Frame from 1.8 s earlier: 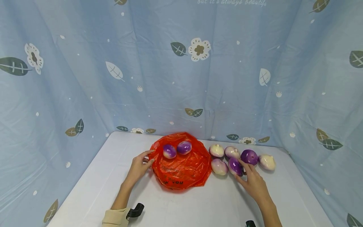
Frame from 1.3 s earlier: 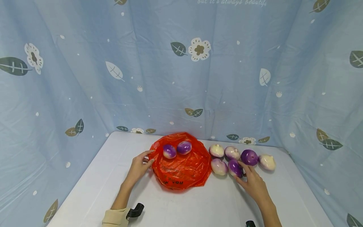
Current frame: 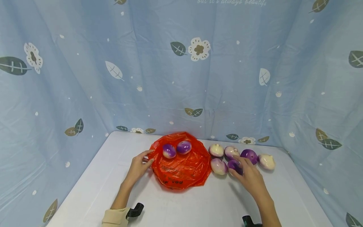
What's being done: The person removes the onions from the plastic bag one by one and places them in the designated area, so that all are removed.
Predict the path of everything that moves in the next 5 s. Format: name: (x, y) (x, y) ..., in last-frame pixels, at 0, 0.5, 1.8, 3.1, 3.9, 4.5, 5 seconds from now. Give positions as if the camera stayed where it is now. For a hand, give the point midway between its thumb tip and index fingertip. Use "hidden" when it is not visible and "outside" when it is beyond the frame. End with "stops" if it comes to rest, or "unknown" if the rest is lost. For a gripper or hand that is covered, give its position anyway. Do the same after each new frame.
purple onion: (184, 148) (184, 148) (184, 148) (184, 146) (184, 149) (186, 149) (194, 151)
right hand: (232, 164) (213, 162) (183, 154) (182, 148) (182, 151) (184, 150) (193, 153)

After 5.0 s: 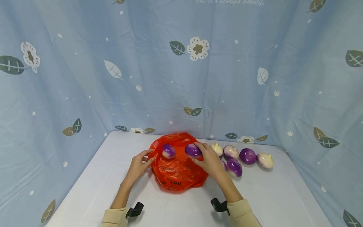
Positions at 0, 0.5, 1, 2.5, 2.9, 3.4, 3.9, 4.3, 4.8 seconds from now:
purple onion: (193, 151) (206, 154) (224, 155) (252, 171) stops
right hand: (192, 153) (206, 156) (224, 158) (253, 174) (253, 175) (253, 174) (253, 174) (255, 173) (251, 167)

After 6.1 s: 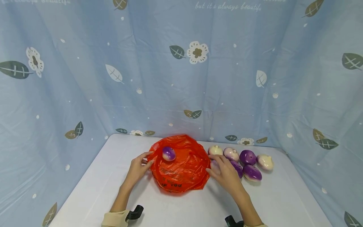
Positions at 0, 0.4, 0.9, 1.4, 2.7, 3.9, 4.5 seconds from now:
right hand: (207, 165) (196, 170) (190, 171) (184, 164) (167, 153) (166, 155) (170, 157)

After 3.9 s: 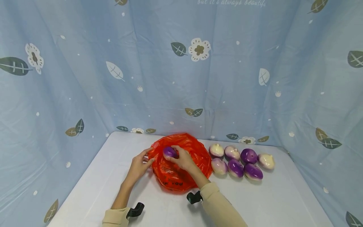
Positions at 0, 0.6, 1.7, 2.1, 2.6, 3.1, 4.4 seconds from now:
purple onion: (170, 153) (174, 155) (199, 151) (216, 151) (240, 154) (262, 161) (271, 175)
right hand: (167, 153) (171, 155) (198, 152) (215, 154) (241, 157) (263, 163) (273, 177)

